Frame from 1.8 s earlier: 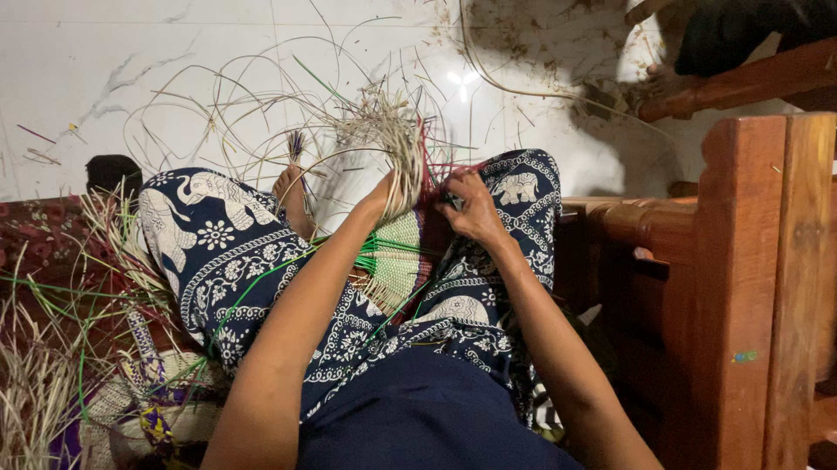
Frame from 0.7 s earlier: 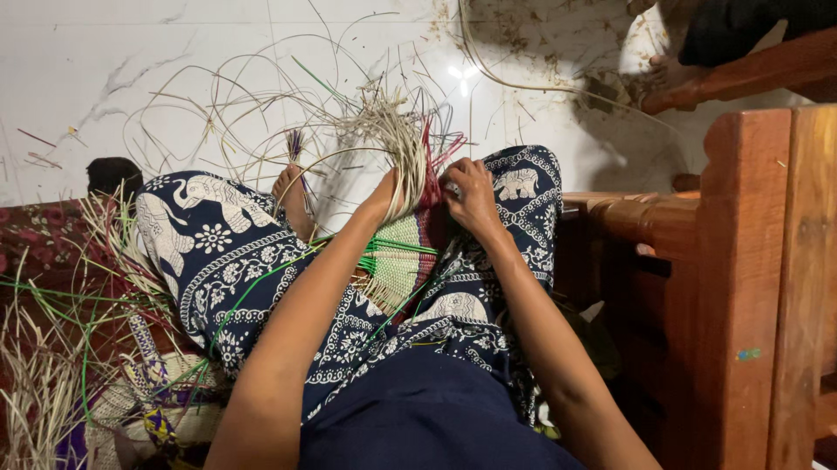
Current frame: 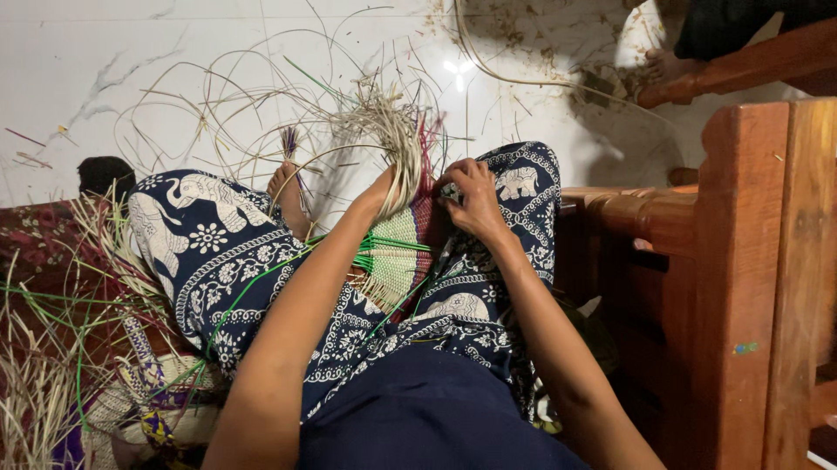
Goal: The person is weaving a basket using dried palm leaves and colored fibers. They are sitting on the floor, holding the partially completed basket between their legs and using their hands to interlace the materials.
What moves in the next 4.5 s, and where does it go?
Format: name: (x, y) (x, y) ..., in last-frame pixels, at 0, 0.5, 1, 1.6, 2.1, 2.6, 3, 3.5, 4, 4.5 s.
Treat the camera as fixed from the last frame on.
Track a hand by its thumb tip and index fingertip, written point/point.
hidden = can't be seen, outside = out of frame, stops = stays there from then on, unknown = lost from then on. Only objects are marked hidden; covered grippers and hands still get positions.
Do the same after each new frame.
left hand: (424, 179)/(427, 184) (423, 183)/(427, 187) (422, 178)/(426, 183) (411, 146)/(413, 155) (393, 141)/(384, 143) (391, 107)/(393, 108) (357, 84)/(374, 87) (344, 35)/(358, 45) (271, 17)/(279, 27) (302, 13)/outside
right hand: (438, 203)/(440, 190) (449, 189)/(448, 187) (440, 191)/(438, 187) (429, 170)/(450, 136) (427, 198)/(459, 139) (475, 232)/(477, 178) (511, 269)/(496, 250) (543, 313)/(530, 305) (587, 352)/(555, 333) (590, 379)/(546, 402)

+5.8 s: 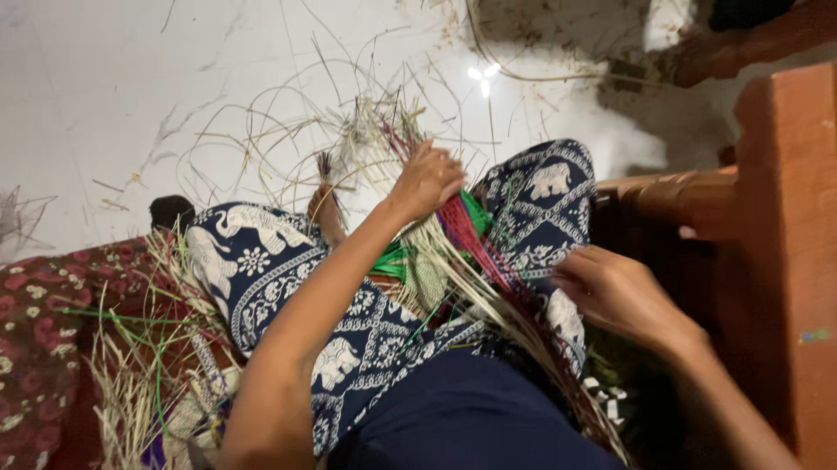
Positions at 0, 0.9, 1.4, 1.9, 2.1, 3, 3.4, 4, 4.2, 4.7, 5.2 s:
left hand: (461, 185)/(461, 177) (438, 171)/(434, 175) (441, 192)/(449, 189) (444, 196)/(452, 188) (448, 199)/(452, 190) (453, 175)/(450, 173) (451, 190)/(450, 187) (453, 189)/(445, 181) (453, 182)/(450, 182) (457, 183)/(445, 178) (443, 179)/(440, 171)
right hand: (563, 289)/(557, 277) (446, 178)/(455, 191) (615, 71)/(610, 73) (678, 10)/(672, 15) (512, 148)/(513, 149) (471, 174)/(472, 180) (463, 180)/(457, 175) (471, 169)/(463, 180) (539, 64)/(519, 67) (462, 132)/(437, 109) (449, 179)/(460, 197)

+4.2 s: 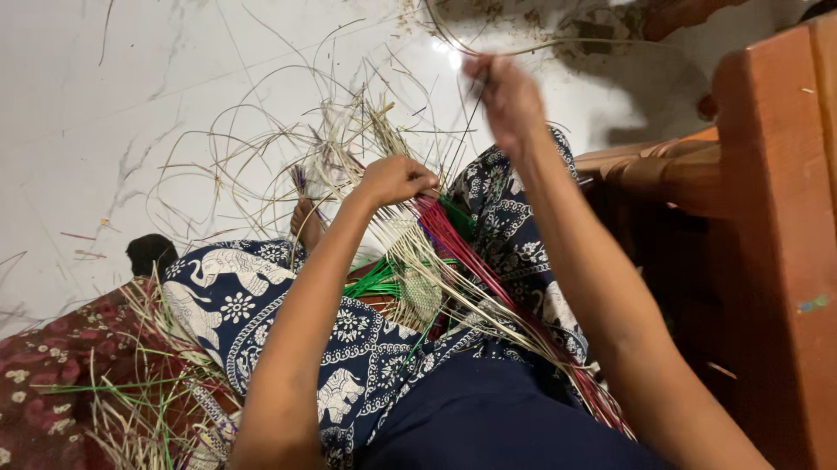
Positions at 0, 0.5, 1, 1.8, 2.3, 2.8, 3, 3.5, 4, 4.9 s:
right hand: (501, 52)/(481, 57) (406, 186)/(373, 168) (430, 179)/(444, 194) outside outside unknown

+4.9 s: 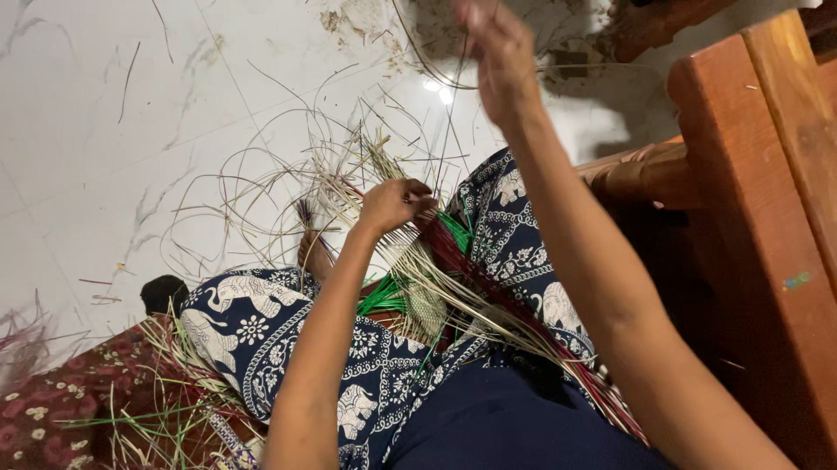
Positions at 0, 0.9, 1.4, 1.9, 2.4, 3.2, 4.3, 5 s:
partially woven palm leaf basket: (418, 264) (415, 263) (418, 261) (421, 268) (428, 273) (427, 279) (425, 267) (421, 269)
left hand: (430, 204)/(424, 194) (367, 283)/(374, 290) (365, 290)/(374, 297) (364, 303)/(366, 318) (370, 316)/(368, 331) (177, 417)/(205, 398) (272, 441)/(285, 452) (315, 422)/(305, 433)
right hand: (477, 30)/(473, 38) (442, 201)/(435, 198) (437, 203)/(437, 201) (404, 333)/(373, 300) (398, 333)/(373, 307) (398, 335)/(376, 313) (399, 328)/(372, 305) (402, 343)/(374, 313)

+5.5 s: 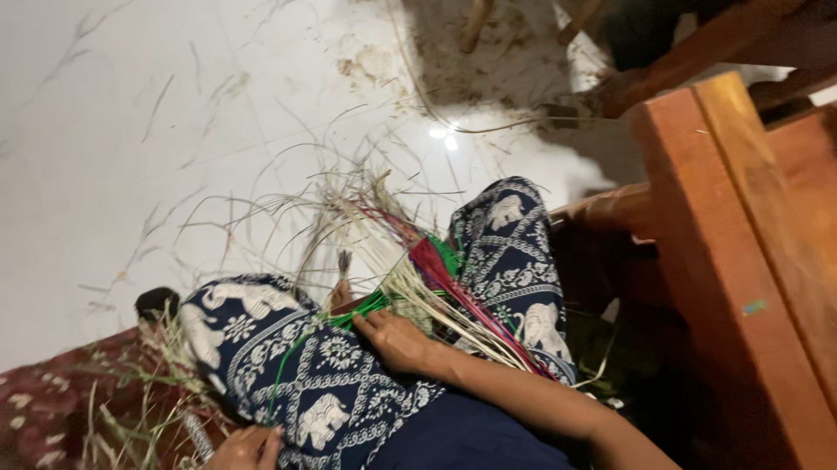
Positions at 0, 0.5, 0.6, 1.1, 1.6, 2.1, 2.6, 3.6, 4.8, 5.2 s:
partially woven palm leaf basket: (408, 279) (408, 300) (413, 291) stops
left hand: (278, 433)/(275, 429) (273, 382)/(268, 384) (280, 349)/(276, 350) (341, 278)/(341, 275) (382, 284)/(380, 280) stops
right hand: (378, 343)/(357, 315) (420, 272)/(415, 267) (454, 230)/(452, 220) (492, 225)/(496, 206) (492, 222)/(494, 205) (490, 225)/(493, 207) (390, 302)/(388, 288) (398, 292)/(402, 287) (380, 289)/(381, 283) (392, 283)/(401, 280)

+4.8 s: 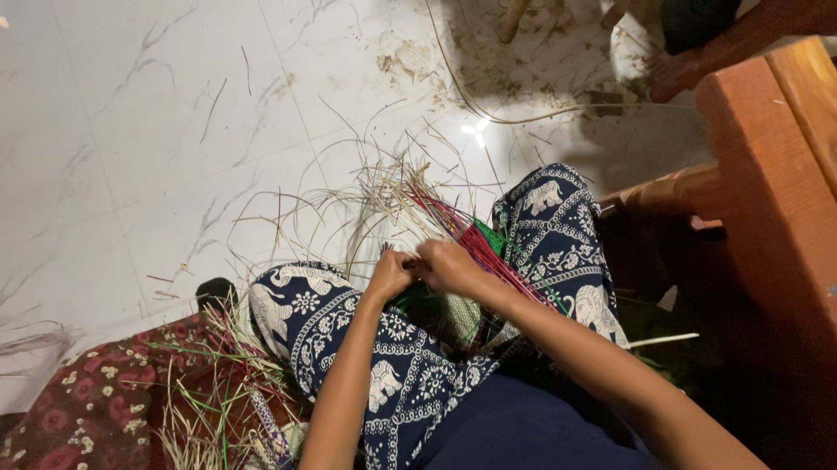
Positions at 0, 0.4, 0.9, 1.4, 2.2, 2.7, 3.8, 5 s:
right hand: (424, 273)/(424, 267) (435, 268)/(442, 265) (418, 256)/(432, 251) (441, 281)/(442, 268) (436, 278)/(449, 272) (414, 253)/(421, 256) (450, 261)/(461, 258) (450, 269)/(457, 262)

